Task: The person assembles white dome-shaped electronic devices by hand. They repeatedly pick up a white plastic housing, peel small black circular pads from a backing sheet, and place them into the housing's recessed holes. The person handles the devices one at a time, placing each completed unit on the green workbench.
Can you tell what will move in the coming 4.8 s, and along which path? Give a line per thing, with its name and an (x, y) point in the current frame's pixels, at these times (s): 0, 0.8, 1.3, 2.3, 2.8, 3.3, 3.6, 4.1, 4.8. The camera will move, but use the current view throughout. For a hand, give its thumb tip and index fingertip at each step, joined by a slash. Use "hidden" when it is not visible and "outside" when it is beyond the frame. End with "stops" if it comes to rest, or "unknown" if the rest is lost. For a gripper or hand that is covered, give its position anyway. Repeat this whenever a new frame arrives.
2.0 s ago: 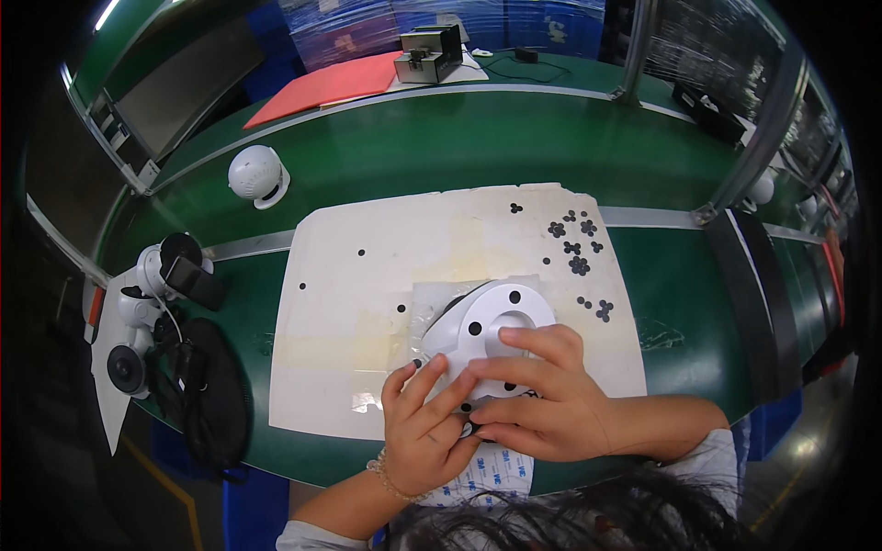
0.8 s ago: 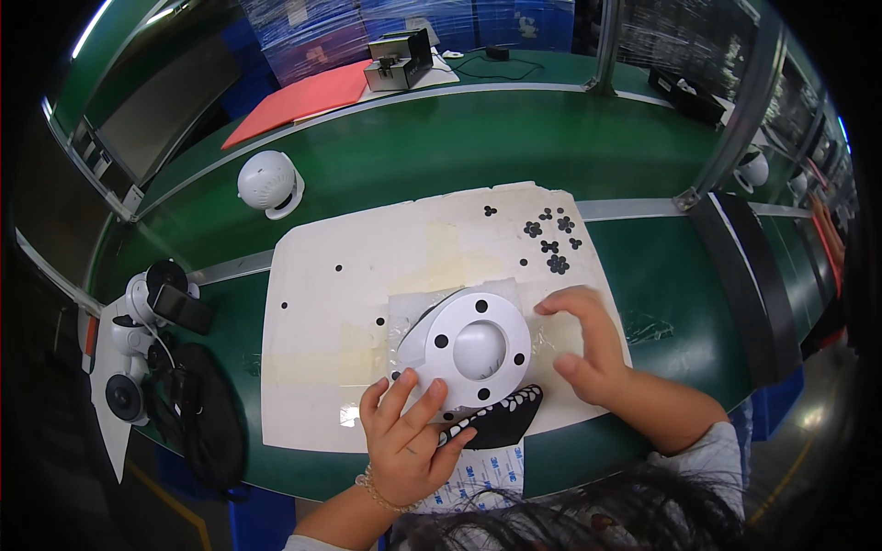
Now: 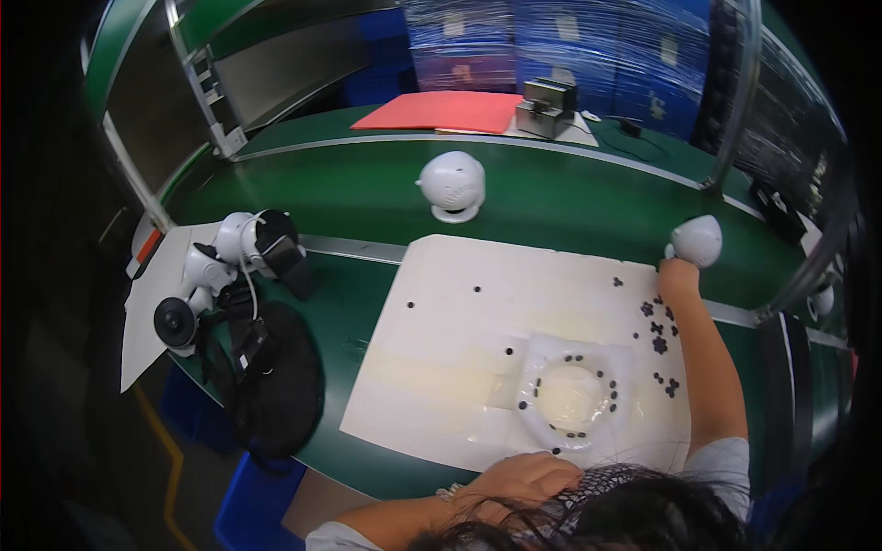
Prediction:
white dome camera housing: (696, 242) (797, 287) stops
white dome camera housing: (452, 186) (529, 207) (607, 391) (603, 389) (603, 389) (603, 389) (603, 389) (595, 391) (591, 399)
backing sheet of black pads: hidden (552, 482) (561, 488) (557, 478) (572, 470) (566, 476) stops
left hand: (549, 510)/(578, 479) (520, 485)/(542, 464) (544, 482)/(550, 464) (506, 465)/(517, 453) (510, 445)/(508, 437) (525, 460)/(533, 448) (535, 468)/(552, 449) (533, 477)/(565, 454) (517, 480)/(562, 460)
right hand: (660, 273)/(664, 276) (525, 215)/(532, 207) (635, 373)/(633, 353) (605, 464)/(604, 450) (637, 440)/(635, 419) (631, 456)/(636, 430) (647, 451)/(664, 421) (645, 419)/(657, 385) (632, 374)/(658, 307)

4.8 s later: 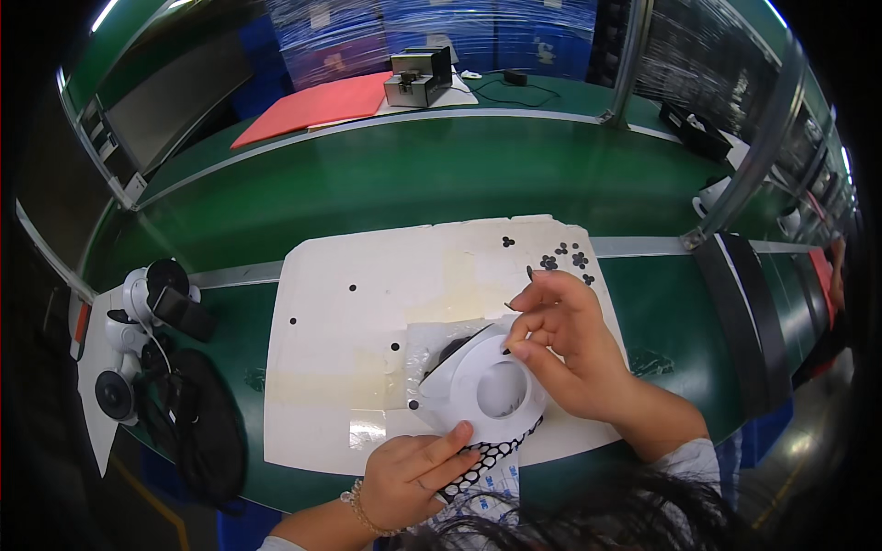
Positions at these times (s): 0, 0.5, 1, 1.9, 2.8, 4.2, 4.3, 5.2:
white dome camera housing: (485, 386) (483, 384) (467, 391) (486, 378) stops
small black round pad: (509, 306) (488, 346) (465, 387) (465, 378) stops
small black round pad: (531, 273) (541, 325) (475, 321) (512, 428) (500, 425) stops
left hand: (437, 479)/(472, 455) (437, 479)/(474, 453) (444, 478)/(476, 454) (451, 464)/(471, 448) (457, 465)/(465, 453) stops
right hand: (522, 354)/(528, 273) (527, 364)/(516, 330) (488, 382)/(475, 328) (519, 428)/(517, 423) (519, 459)/(517, 440) (510, 461)/(508, 441) (510, 458)/(506, 441) (543, 398)/(542, 390)

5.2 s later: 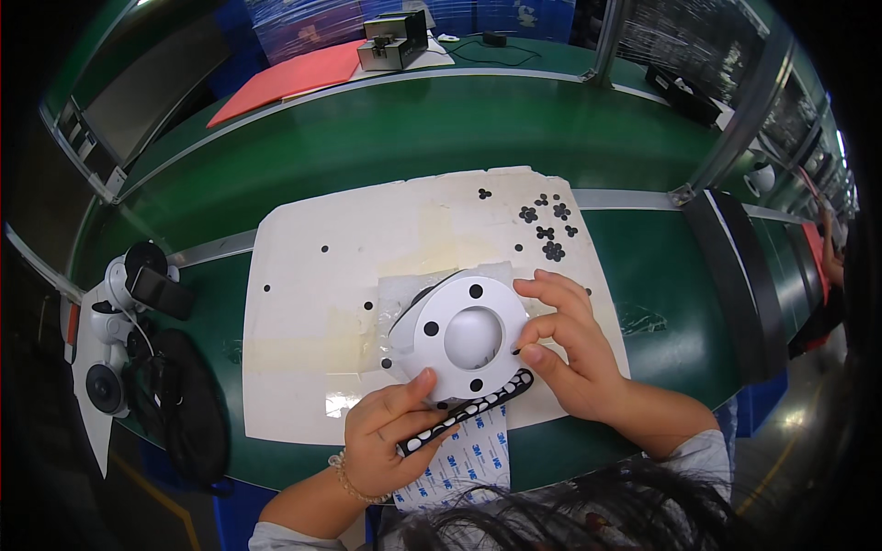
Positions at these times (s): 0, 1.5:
white dome camera housing: (460, 335) (589, 128)
backing sheet of black pads: (466, 435) (448, 404)
left hand: (443, 433)/(439, 418) (436, 375)/(430, 353)
right hand: (524, 354)/(523, 345) (568, 166)/(569, 157)

